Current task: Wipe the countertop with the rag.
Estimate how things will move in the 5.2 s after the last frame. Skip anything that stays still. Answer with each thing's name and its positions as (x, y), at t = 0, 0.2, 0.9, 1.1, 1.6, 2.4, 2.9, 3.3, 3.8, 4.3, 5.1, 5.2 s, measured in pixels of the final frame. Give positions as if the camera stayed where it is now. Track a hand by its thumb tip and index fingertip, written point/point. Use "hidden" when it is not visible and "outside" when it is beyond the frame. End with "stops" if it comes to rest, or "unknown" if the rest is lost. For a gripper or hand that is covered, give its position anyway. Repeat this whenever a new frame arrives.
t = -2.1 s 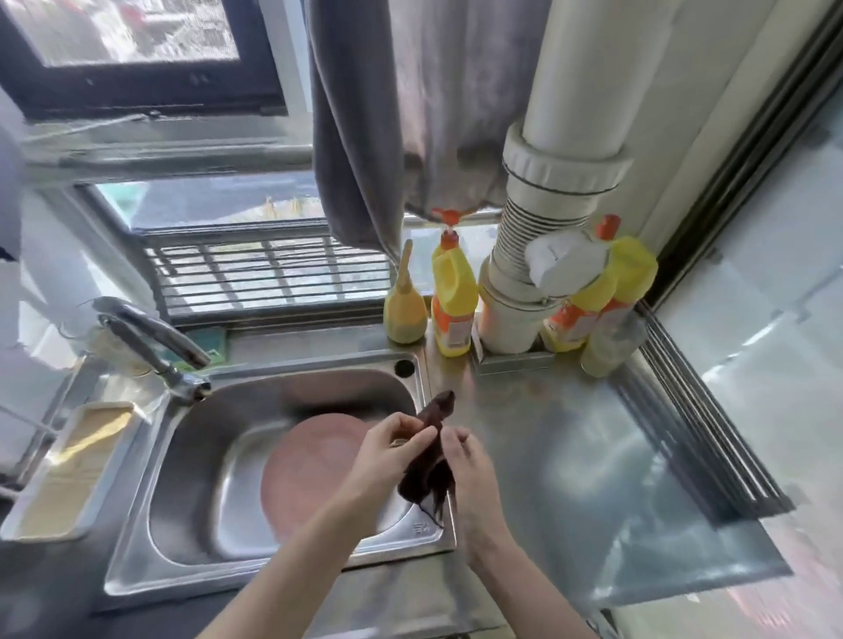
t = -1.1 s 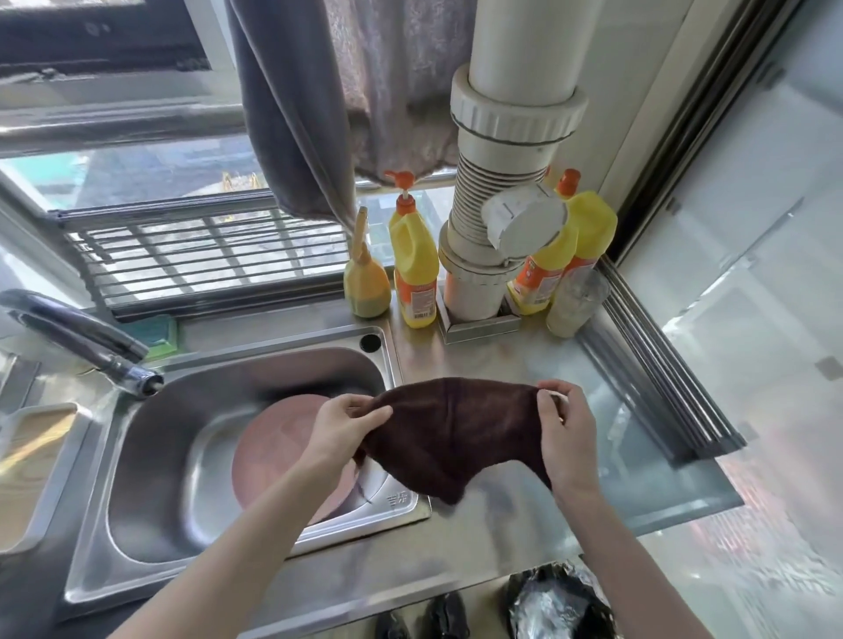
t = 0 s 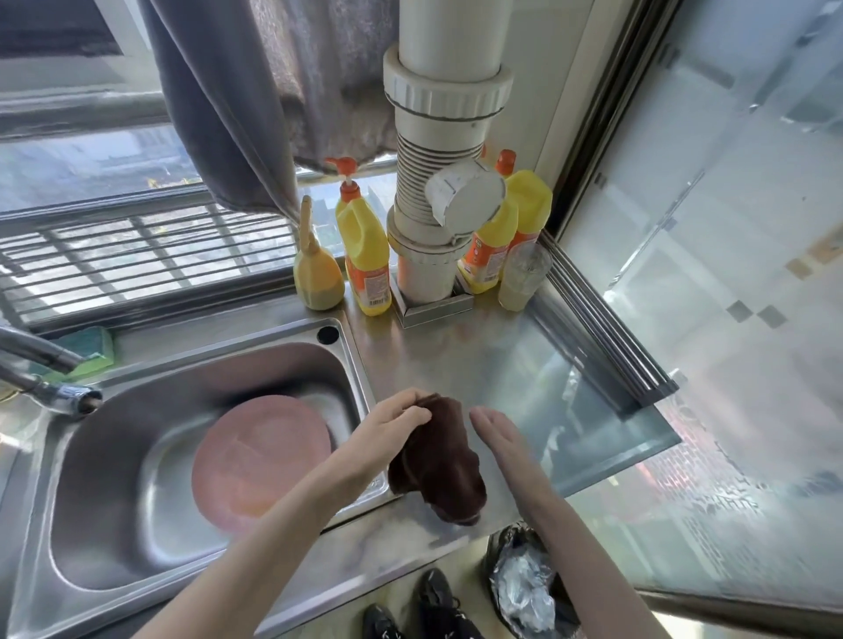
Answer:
dark brown rag: (440, 461) (433, 484) (516, 459) (524, 451) (556, 436) (520, 379) (479, 374) (485, 354) (427, 367) (412, 393) (529, 462) (583, 442)
left hand: (427, 412)/(445, 414) (419, 431)/(440, 432) (424, 443)/(417, 423) (432, 423)/(424, 400) (494, 410)/(454, 372) (494, 408)/(454, 377) (471, 407)/(416, 363) (429, 412)/(370, 396) (365, 442)/(342, 421) (367, 465)/(342, 444) (420, 532)/(403, 493) (424, 538)/(408, 498)
right hand: (467, 409)/(455, 407) (451, 453)/(427, 452) (479, 451)/(505, 423) (490, 447)/(500, 423) (525, 436)/(525, 407) (493, 374)/(494, 349) (453, 373)/(453, 348) (456, 348)/(462, 328) (399, 365)/(394, 349) (385, 396)/(376, 380) (506, 471)/(493, 444) (554, 437)/(553, 415)

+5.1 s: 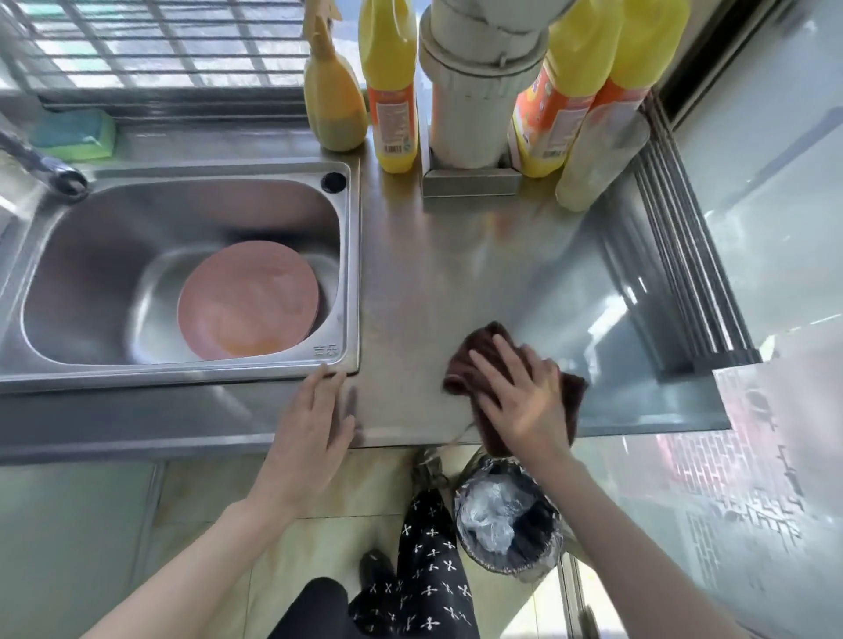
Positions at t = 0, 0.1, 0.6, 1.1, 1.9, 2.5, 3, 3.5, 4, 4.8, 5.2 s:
dark brown rag: (514, 389) (592, 388) (509, 404) (497, 393) (362, 363) (362, 360) (247, 385) (262, 396) (266, 397) (61, 396) (55, 316)
left hand: (352, 413)/(347, 368) (354, 421)/(351, 375) (327, 441)/(321, 397) (322, 388)/(305, 343) (228, 418)/(197, 379) (281, 405)/(223, 346) (189, 431)/(125, 385) (113, 454)/(70, 409) (27, 468)/outside outside outside
right hand: (482, 389)/(480, 356) (557, 371)/(569, 348) (470, 411)/(479, 372) (472, 364)/(486, 349) (326, 365)/(320, 348) (334, 368)/(322, 344) (206, 409)/(198, 371) (211, 407)/(233, 364) (212, 393)/(251, 356) (10, 434)/(14, 393) (37, 325)/(33, 353)

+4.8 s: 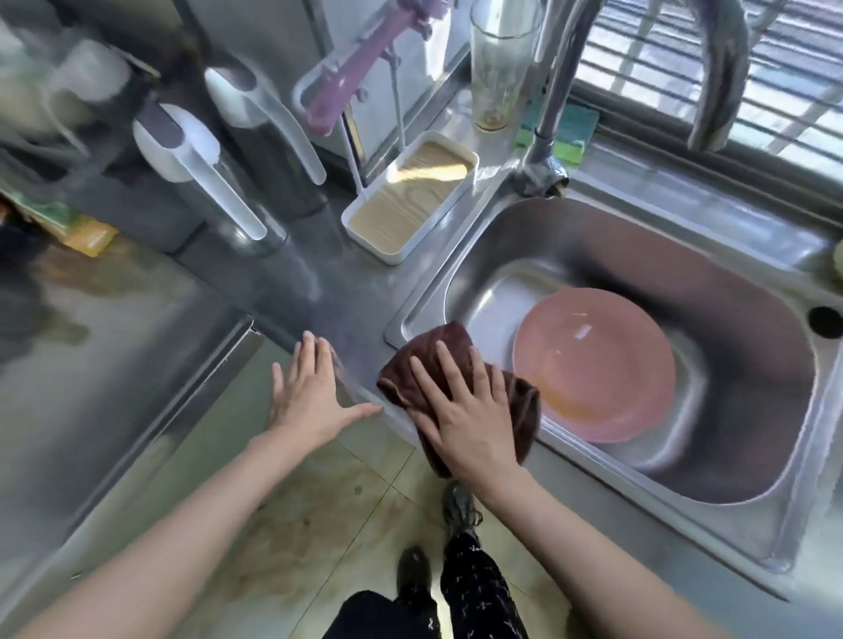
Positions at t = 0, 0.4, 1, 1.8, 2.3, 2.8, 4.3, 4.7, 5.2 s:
dark brown rag: (458, 395) (474, 307) (475, 330) (471, 294) (403, 291) (328, 284) (426, 366) (695, 533) (836, 415)
left hand: (384, 402)/(318, 330) (386, 400)/(315, 328) (455, 295)/(437, 249) (386, 313)/(367, 267) (342, 377)/(307, 296) (280, 375)/(240, 301) (358, 368)/(366, 313) (474, 390)/(489, 332) (656, 340)/(647, 291)
right hand: (412, 409)/(419, 363) (453, 305)/(438, 328) (480, 318)/(479, 313) (478, 290)/(471, 280) (377, 300)/(392, 266) (289, 290)/(309, 252) (395, 387)/(410, 355) (669, 512)/(679, 491) (820, 396)/(841, 367)

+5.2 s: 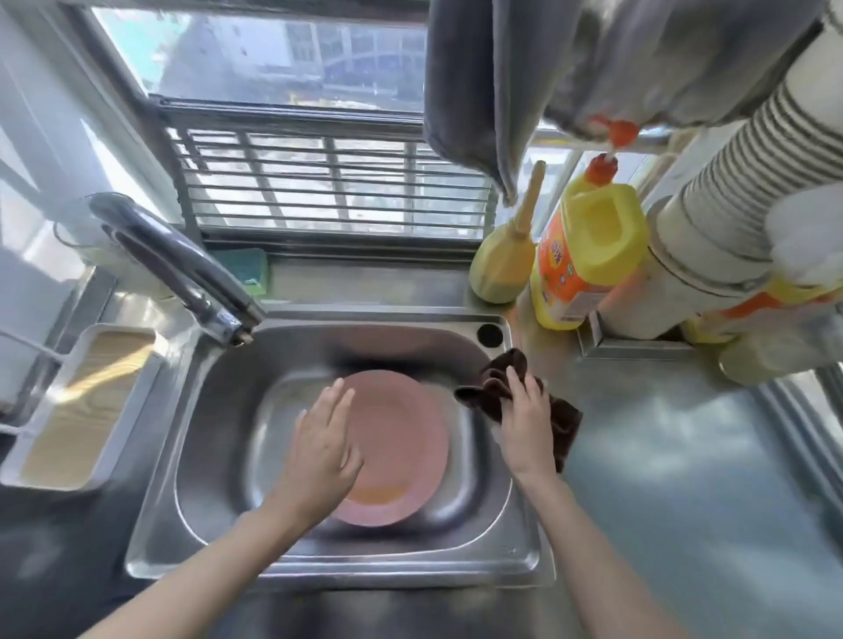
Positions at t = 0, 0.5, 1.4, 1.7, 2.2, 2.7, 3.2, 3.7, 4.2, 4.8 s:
dark brown rag: (520, 406) (401, 316) (414, 295) (322, 285) (322, 287) (430, 299) (481, 335) (563, 416) (585, 574) (344, 628)
left hand: (354, 444)/(348, 391) (336, 362)/(323, 323) (310, 349)/(297, 298) (312, 355)/(296, 306) (295, 389)/(278, 341) (317, 399)/(303, 351) (374, 424)/(377, 383) (396, 466)/(398, 407) outside outside
right hand: (504, 398)/(508, 367) (375, 329)/(372, 306) (383, 302)/(394, 275) (293, 293)/(284, 273) (293, 296)/(287, 268) (413, 305)/(407, 284) (483, 351)/(468, 338) (533, 430)/(539, 413) (552, 593)/(565, 554) outside

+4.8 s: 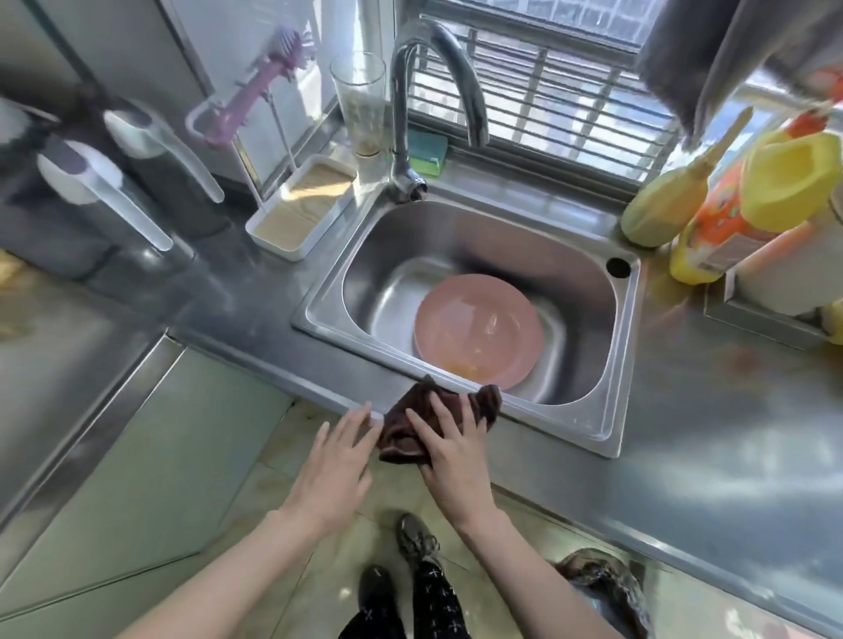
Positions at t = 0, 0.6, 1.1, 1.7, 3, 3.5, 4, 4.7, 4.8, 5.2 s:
dark brown rag: (435, 419) (416, 396) (227, 309) (59, 332) outside outside outside outside outside outside
left hand: (366, 472)/(379, 417) (276, 433)/(262, 383) (84, 449)/(49, 414) outside outside outside outside outside outside outside
right hand: (420, 464)/(410, 418) (385, 451)/(379, 385) (195, 330)/(198, 297) (37, 367)/(23, 327) outside outside outside outside outside outside

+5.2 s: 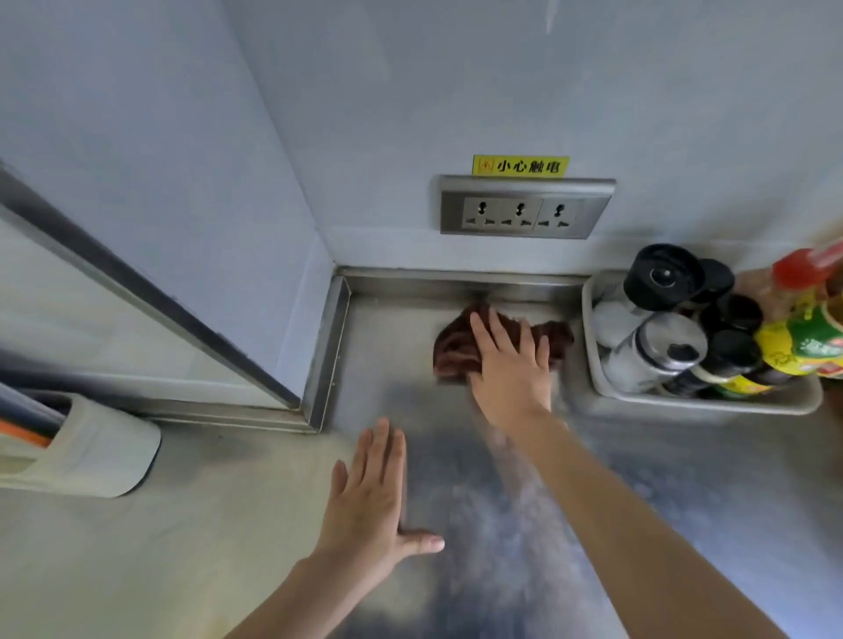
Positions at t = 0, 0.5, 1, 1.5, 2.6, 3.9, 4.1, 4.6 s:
dark brown rag: (498, 344) (504, 337) (386, 393) (372, 436) (588, 587) outside outside outside
left hand: (444, 531)/(393, 419) (441, 528)/(395, 419) (385, 531)/(328, 432) (357, 549)/(299, 450) outside/(336, 632) outside outside outside
right hand: (469, 361)/(477, 304) (471, 350)/(487, 301) (376, 420)/(351, 365) (367, 465)/(335, 405) (554, 612)/(564, 527) outside outside outside

